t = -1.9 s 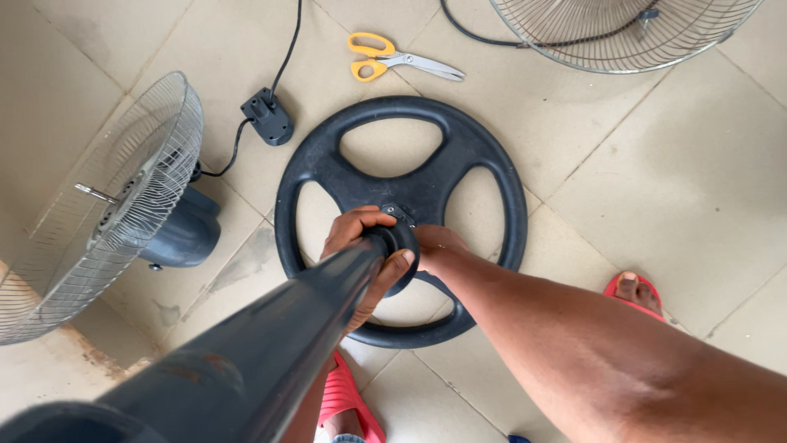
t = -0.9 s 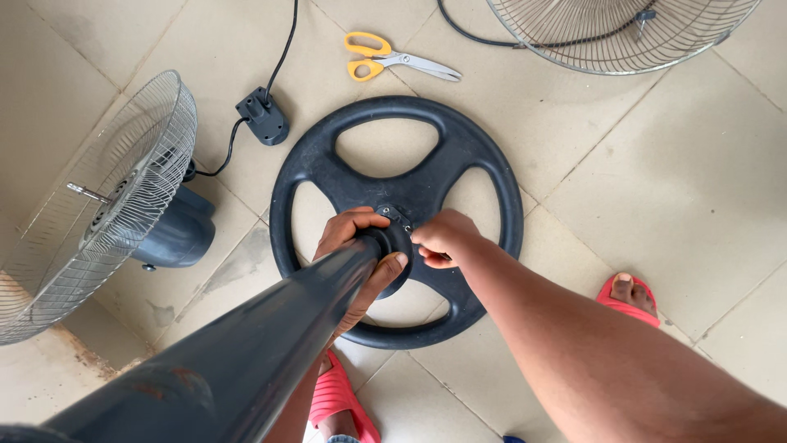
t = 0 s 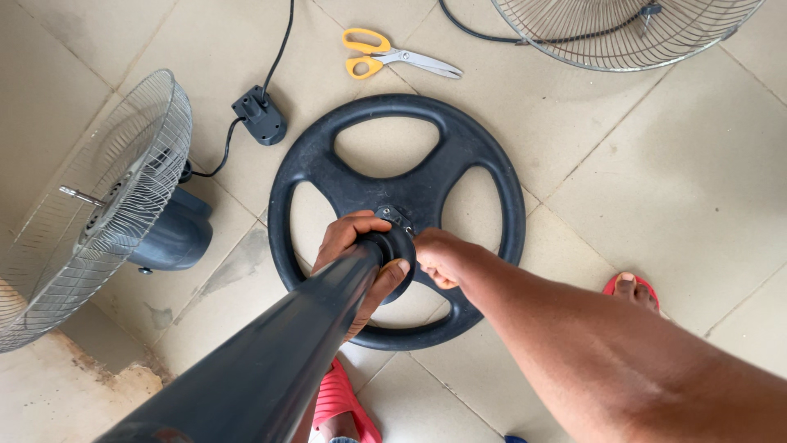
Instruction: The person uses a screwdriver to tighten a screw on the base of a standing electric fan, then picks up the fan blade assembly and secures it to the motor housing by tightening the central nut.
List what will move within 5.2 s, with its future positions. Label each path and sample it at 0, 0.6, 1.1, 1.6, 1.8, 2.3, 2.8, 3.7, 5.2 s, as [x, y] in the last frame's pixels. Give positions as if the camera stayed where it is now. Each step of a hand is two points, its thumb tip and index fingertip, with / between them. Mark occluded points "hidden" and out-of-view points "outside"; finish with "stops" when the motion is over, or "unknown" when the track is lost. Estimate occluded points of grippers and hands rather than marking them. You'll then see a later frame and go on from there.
fan stand with round black base and pole: [390, 241] [392, 250] [389, 248] [394, 239] [395, 244] [375, 237] [353, 324] stops
thin black screwdriver: [416, 240] hidden hidden [424, 277] [416, 266] [459, 278] [457, 264] outside outside
left hand: [406, 269]/[388, 229] [405, 270]/[387, 232] [403, 268]/[385, 228] [405, 265]/[385, 224] [404, 265]/[383, 224] [393, 253]/[338, 201] [394, 265]/[362, 244] outside outside
right hand: [402, 253]/[421, 255] [395, 250]/[409, 251] [388, 250]/[399, 249] [408, 241]/[411, 244] [404, 237]/[412, 238] [448, 248]/[450, 262] [439, 243]/[434, 252] outside outside

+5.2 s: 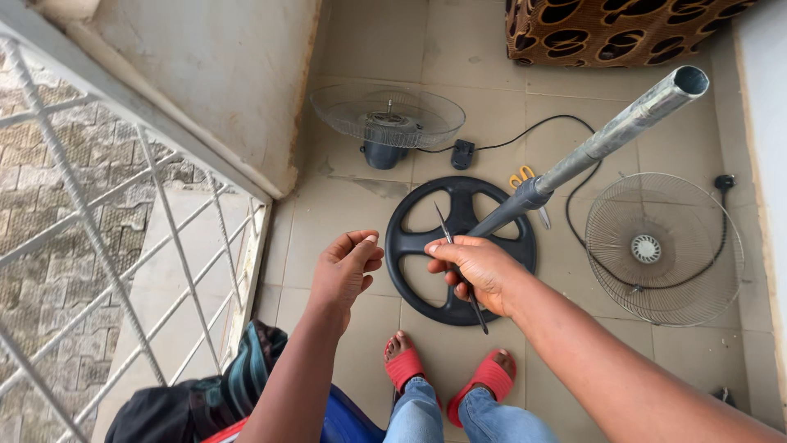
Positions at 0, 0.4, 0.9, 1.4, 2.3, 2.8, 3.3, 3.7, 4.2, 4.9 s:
thin black screwdriver: [460, 267] [491, 271] [529, 292] [558, 248] [546, 216] [445, 236] [519, 231] [668, 231] [773, 293] [769, 294]
left hand: [368, 240]/[372, 239] [380, 246]/[390, 249] [451, 255]/[446, 242] [522, 223]/[515, 210] [568, 202]/[545, 208] [404, 190]/[422, 193] [415, 196]/[420, 186] [613, 216]/[588, 193] outside/[749, 265] outside/[767, 256]
right hand: [429, 247]/[430, 254] [457, 255]/[452, 259] [493, 260]/[494, 268] [536, 212]/[530, 216] [585, 258]/[542, 221] [530, 265]/[504, 260] [610, 236]/[596, 247] [746, 161]/[702, 199] [776, 169]/[718, 211] [776, 161]/[713, 194]

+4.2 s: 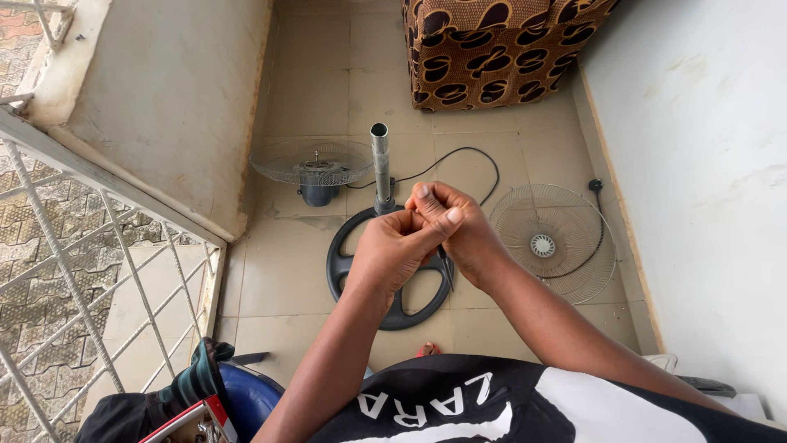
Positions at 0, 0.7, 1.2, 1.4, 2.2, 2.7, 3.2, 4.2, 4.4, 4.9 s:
fan stand with round black base and pole: [386, 212] [386, 212] [386, 212] [364, 246] [356, 242] [380, 241] [445, 315] [499, 369] [513, 412] [513, 412]
thin black screwdriver: [443, 256] [449, 258] [430, 227] [413, 216] [412, 244] [464, 305] [529, 381] outside outside [548, 391]
left hand: [456, 216]/[433, 241] [437, 231]/[442, 235] [367, 208]/[379, 202] [336, 194]/[345, 186] [306, 161]/[319, 163] [363, 174]/[372, 177] [485, 265]/[488, 267] [603, 348]/[596, 347] [602, 347]/[591, 344] [573, 312]/[573, 314]
right hand: [421, 186]/[412, 213] [428, 182]/[413, 203] [394, 189]/[407, 181] [368, 182]/[410, 158] [385, 171]/[397, 198] [434, 184]/[446, 196] [537, 284]/[542, 290] [641, 379]/[642, 391] [605, 386]/[593, 404] [570, 340]/[560, 351]

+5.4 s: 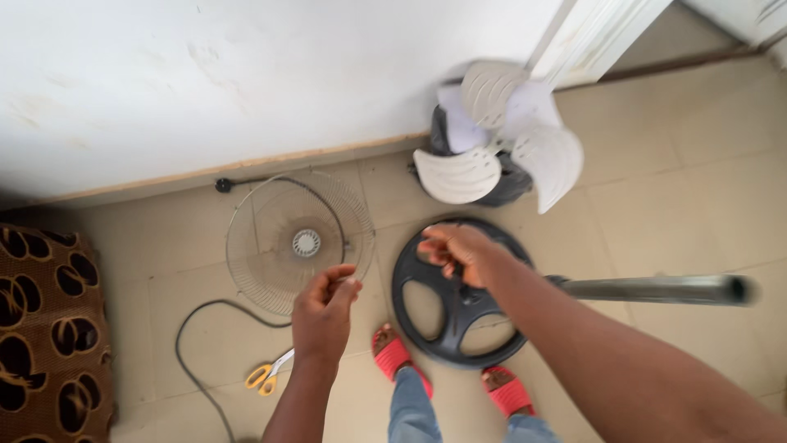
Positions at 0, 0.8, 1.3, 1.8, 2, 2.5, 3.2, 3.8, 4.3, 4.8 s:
thin black screwdriver: [460, 273] [489, 205] [448, 289] [428, 377] [406, 442] outside outside outside outside outside
white three-blade fan propeller: [498, 145] [537, 109] [457, 149] [274, 321] outside outside outside outside outside outside
left hand: [351, 276]/[353, 266] [406, 200]/[410, 193] [353, 227]/[353, 222] [291, 381]/[296, 376] outside outside outside outside outside outside
right hand: [431, 227]/[429, 234] [504, 159]/[502, 171] [451, 237]/[457, 250] [387, 368]/[395, 369] outside/[373, 431] outside outside outside outside outside

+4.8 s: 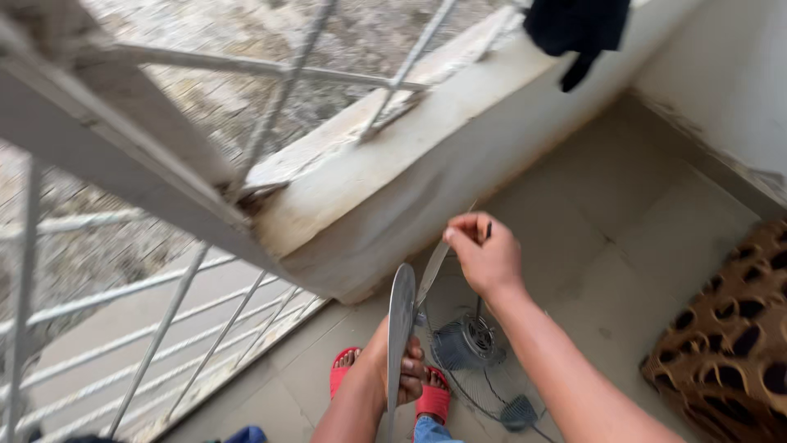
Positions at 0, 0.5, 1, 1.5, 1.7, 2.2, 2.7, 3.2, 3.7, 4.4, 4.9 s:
thin black screwdriver: [483, 277] [531, 431] outside outside outside outside outside outside outside outside outside
white three-blade fan propeller: [412, 314] [494, 329] [547, 394] outside [565, 434] [542, 425] [511, 427] [496, 402] [501, 404] [488, 392] [485, 398]
fan motor housing with rear wire grille: [471, 341] [471, 341] [471, 341] [538, 382] [537, 399] outside [506, 418] outside stops
left hand: [403, 295]/[404, 339] [518, 359]/[480, 354] [477, 360]/[463, 366] [466, 365]/[456, 351] [441, 388]/[442, 352] [426, 405]/[440, 382] [432, 340]/[411, 313] [479, 404]/[469, 405] [489, 398]/[481, 400] [488, 395]/[488, 401] [482, 404]/[472, 404]
right hand: [447, 226]/[448, 221] [550, 342]/[518, 350] outside outside outside outside outside outside outside outside/[508, 442] [487, 433]/[487, 427]

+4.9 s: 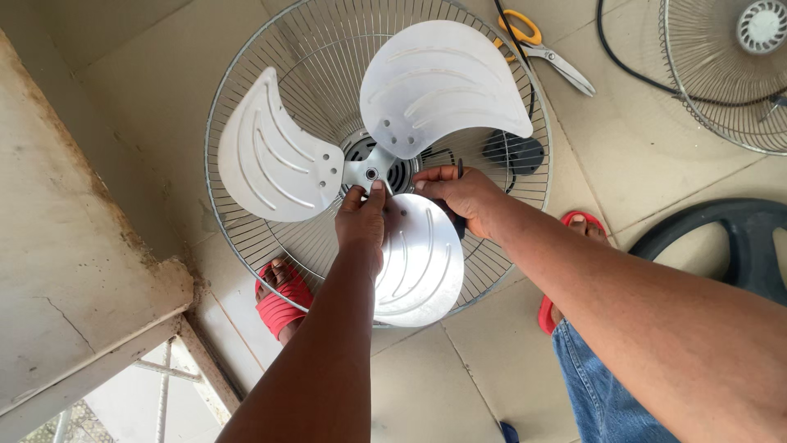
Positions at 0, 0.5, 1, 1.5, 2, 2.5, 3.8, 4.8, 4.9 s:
thin black screwdriver: [460, 209] [456, 174] [449, 109] [421, 153] [456, 165] [548, 159] [564, 209] [440, 200] [438, 198]
white three-blade fan propeller: [370, 174] [373, 175] [368, 175] [375, 182] [376, 185] [375, 190] [366, 226] [394, 225] [395, 224]
fan motor housing with rear wire grille: [379, 164] [379, 164] [379, 164] [379, 164] [379, 164] [382, 177] [427, 206] [422, 186] [422, 186]
left hand: [379, 182]/[383, 192] [381, 181]/[380, 188] [379, 177]/[406, 191] [378, 194]/[345, 189] [385, 195]/[368, 202] [382, 200]/[363, 204] [394, 236]/[361, 217] [388, 223]/[397, 224] [390, 225]/[394, 224]
right hand: [417, 187]/[415, 182] [416, 183]/[413, 176] [416, 125]/[410, 115] [402, 176]/[401, 138] [405, 137]/[394, 123] [511, 97]/[526, 125] [511, 196]/[529, 193] [414, 225]/[411, 216] [415, 224]/[411, 217]

